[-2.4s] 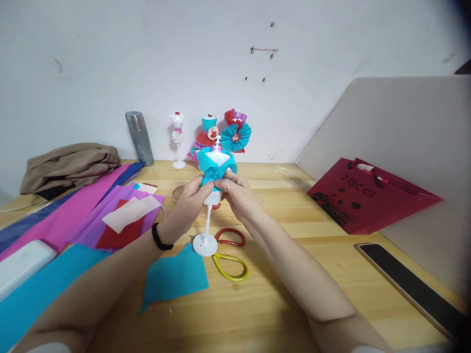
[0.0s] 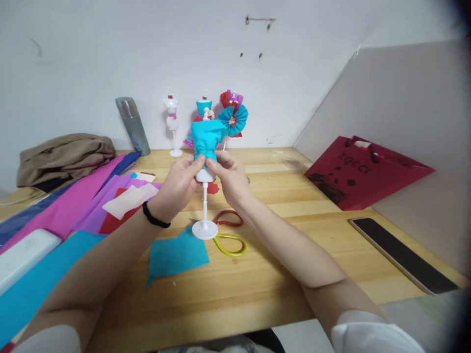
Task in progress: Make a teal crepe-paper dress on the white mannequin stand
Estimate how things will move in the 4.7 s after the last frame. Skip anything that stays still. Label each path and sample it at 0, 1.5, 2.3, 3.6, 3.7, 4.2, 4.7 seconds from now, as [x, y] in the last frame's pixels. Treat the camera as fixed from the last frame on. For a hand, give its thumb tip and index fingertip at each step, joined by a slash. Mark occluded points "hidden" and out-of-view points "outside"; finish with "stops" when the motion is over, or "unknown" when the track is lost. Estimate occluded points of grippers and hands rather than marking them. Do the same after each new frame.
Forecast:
white mannequin stand with teal crepe-paper bodice: [205, 167] [209, 237] [209, 237] [204, 220] stops
left hand: [210, 151]/[212, 163] [213, 228]/[211, 235] [215, 230]/[210, 236] [209, 213]/[208, 219] stops
right hand: [203, 157]/[203, 156] [221, 207]/[225, 214] [222, 209]/[226, 215] [213, 191]/[206, 187] [212, 190]/[206, 188] [214, 192]/[211, 194] [210, 191]/[208, 192]

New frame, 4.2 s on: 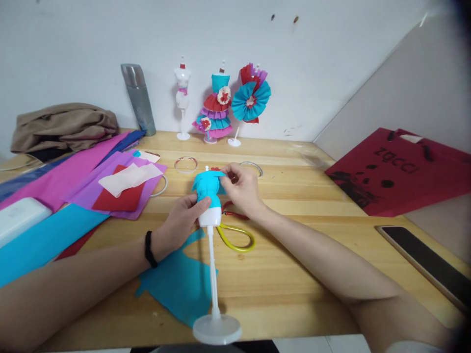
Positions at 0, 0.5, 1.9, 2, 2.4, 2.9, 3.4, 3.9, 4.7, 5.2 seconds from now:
left hand: [216, 198]/[212, 209] [216, 199]/[210, 209] [216, 199]/[211, 210] [216, 199]/[211, 210] [215, 198]/[212, 209] [215, 198]/[208, 210] [213, 199]/[212, 208] [209, 197]/[215, 208] [205, 197]/[216, 207] [205, 198]/[218, 206]
right hand: [222, 177]/[219, 179] [218, 176]/[215, 177] [222, 180]/[211, 174] [221, 182]/[209, 175] [221, 182]/[210, 178] [226, 180]/[216, 172] [233, 173]/[226, 169] [231, 171]/[233, 190] [225, 174]/[229, 187] [234, 177]/[229, 184]

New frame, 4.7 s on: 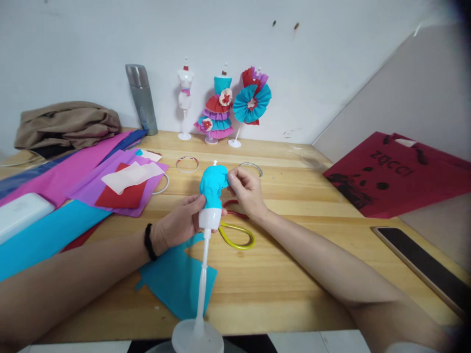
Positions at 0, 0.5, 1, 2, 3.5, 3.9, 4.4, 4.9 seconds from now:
white mannequin stand with teal crepe-paper bodice: [211, 207] [210, 207] [211, 208] [219, 179] [223, 184] [223, 186] [240, 166] [241, 160]
left hand: [207, 194]/[217, 205] [207, 195]/[219, 204] [205, 196]/[220, 207] [226, 176]/[214, 185] [188, 142]/[205, 141] [204, 153]/[213, 161] [217, 155]/[220, 156] [204, 148]/[214, 145]
right hand: [226, 173]/[230, 186] [235, 175]/[230, 183] [223, 184]/[228, 187] [238, 182]/[216, 174] [234, 183]/[218, 183] [235, 188]/[220, 188] [247, 173]/[238, 164] [240, 169]/[235, 163]

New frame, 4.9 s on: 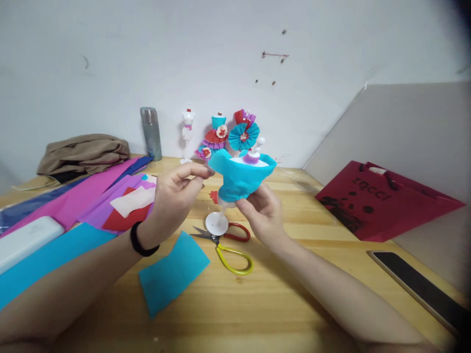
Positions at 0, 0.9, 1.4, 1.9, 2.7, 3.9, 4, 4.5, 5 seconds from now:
white mannequin stand with teal crepe-paper bodice: [235, 189] [220, 209] [220, 212] [220, 216] [232, 206] [226, 197] [224, 196] [218, 184] [221, 181]
left hand: [205, 180]/[213, 178] [221, 173]/[217, 192] [226, 177]/[220, 197] [232, 189]/[224, 212] [214, 156]/[229, 194] [236, 197]/[235, 184] [237, 195]/[234, 188] [236, 177]/[232, 176] [230, 169]/[233, 172]
right hand: [234, 197]/[231, 192] [229, 215]/[216, 204] [227, 217]/[216, 209] [228, 218]/[216, 207] [231, 220]/[223, 209] [226, 204]/[224, 193] [223, 203]/[223, 191] [217, 191]/[220, 182] [241, 159]/[244, 166]

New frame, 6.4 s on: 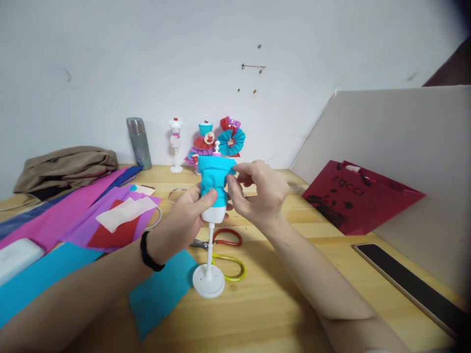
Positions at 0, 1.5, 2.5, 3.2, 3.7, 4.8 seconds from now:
right hand: [233, 175]/[229, 178] [242, 171]/[235, 173] [240, 172]/[235, 177] [235, 174]/[238, 186] [240, 176]/[238, 186] [239, 174]/[229, 168]

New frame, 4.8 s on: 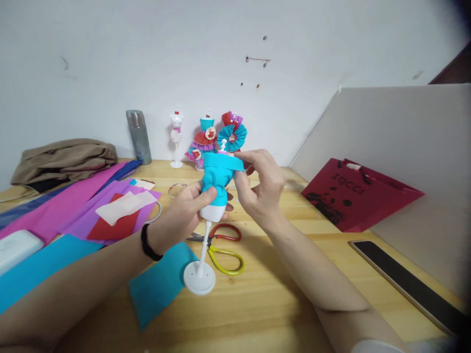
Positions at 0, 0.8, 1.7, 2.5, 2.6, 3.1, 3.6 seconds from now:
right hand: [241, 168]/[232, 162] [240, 167]/[231, 162] [242, 171]/[235, 176] [241, 172]/[233, 175] [242, 172]/[232, 175] [238, 181]/[235, 171] [249, 162]/[239, 169]

